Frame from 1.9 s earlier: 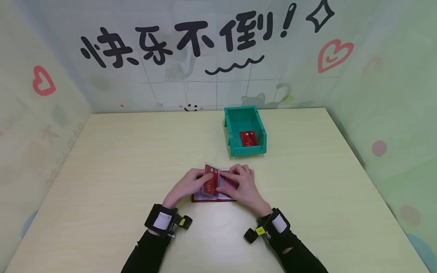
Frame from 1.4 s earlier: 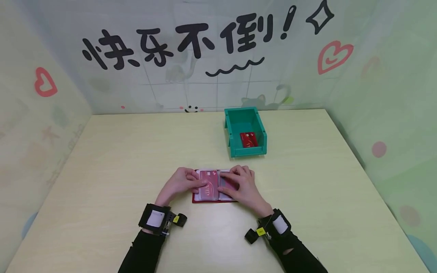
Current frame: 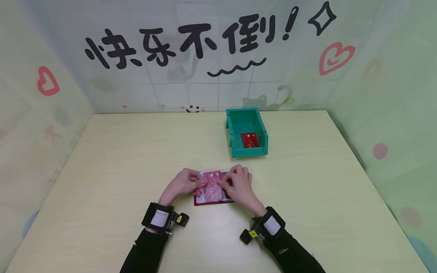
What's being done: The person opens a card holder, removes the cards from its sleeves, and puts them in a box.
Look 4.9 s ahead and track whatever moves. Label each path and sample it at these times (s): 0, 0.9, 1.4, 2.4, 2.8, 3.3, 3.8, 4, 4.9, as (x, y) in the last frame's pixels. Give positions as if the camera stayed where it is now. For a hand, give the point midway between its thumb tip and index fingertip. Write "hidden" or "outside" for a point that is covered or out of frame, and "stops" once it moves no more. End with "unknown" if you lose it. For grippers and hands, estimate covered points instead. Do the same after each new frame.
red VIP card: (212, 187) (217, 185) (223, 183) (250, 147) (251, 136) (247, 136) (247, 139) stops
right hand: (218, 183) (222, 181) (225, 180) (250, 138) (249, 125) (243, 127) (241, 137) (241, 138) (241, 141)

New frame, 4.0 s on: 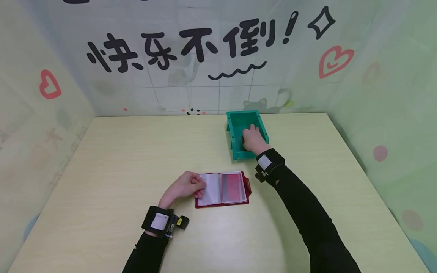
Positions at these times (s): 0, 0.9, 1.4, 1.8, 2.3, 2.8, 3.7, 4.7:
left hand: (203, 185) (203, 185) (203, 185) (202, 184) (201, 184) (204, 177) (223, 185) (219, 176)
right hand: (242, 141) (242, 143) (243, 143) (236, 160) (230, 174) (229, 177) (229, 175) (232, 173)

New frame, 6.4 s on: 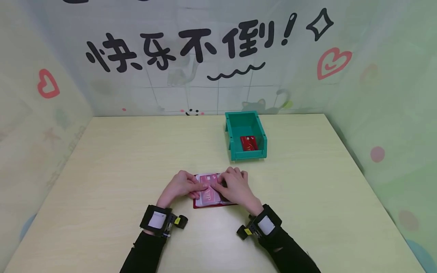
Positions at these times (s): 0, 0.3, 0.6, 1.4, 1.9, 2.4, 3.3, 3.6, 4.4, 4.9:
red VIP card: (208, 188) (209, 188) (210, 189) (222, 186) (233, 179) (248, 154) (248, 139) (248, 139) (244, 142) (244, 144)
right hand: (213, 185) (214, 185) (215, 183) (225, 179) (234, 170) (248, 142) (244, 138) (243, 142) (241, 143) (238, 143)

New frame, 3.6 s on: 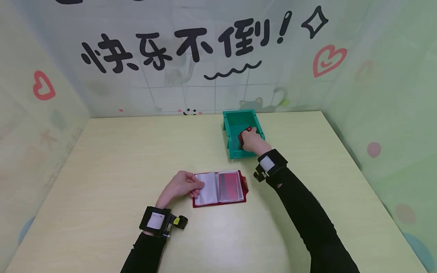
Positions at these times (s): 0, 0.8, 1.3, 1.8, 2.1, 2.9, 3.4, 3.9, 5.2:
red VIP card: (229, 186) (229, 186) (229, 186) (229, 186) (229, 186) (229, 186) (229, 186) (230, 185) (208, 185)
left hand: (200, 185) (200, 185) (200, 185) (200, 185) (200, 185) (199, 176) (223, 182) (227, 183) (202, 174)
right hand: (241, 141) (239, 141) (236, 142) (239, 142) (239, 140) (233, 165) (231, 171) (235, 170) (227, 172)

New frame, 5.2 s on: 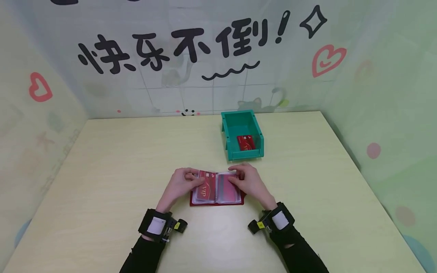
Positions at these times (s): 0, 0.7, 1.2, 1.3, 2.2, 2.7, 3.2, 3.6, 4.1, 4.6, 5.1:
red VIP card: (206, 186) (208, 188) (210, 188) (210, 188) (221, 186) (228, 180) (239, 163) (246, 145) (245, 136) (242, 141) (240, 142)
left hand: (200, 176) (201, 184) stops
right hand: (225, 173) (214, 179) (214, 183) (214, 182) (224, 179) (231, 172) (240, 151) (245, 133) (245, 128) (239, 138) (236, 142)

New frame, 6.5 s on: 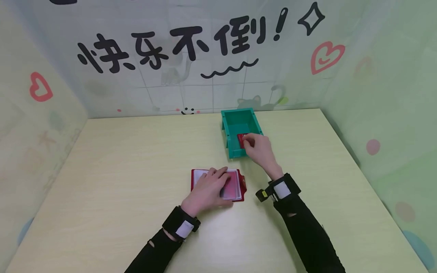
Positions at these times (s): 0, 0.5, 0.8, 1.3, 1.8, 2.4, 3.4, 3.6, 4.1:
red VIP card: (230, 184) (227, 183) (217, 180) (206, 184) (206, 185) (206, 186) (208, 186) (213, 185) (217, 183)
left hand: (228, 186) (226, 184) (215, 175) (199, 173) (198, 179) (198, 184) stops
right hand: (239, 141) (233, 166) (229, 171) (225, 174) (215, 180) (211, 186) (213, 184) (216, 183) (220, 180)

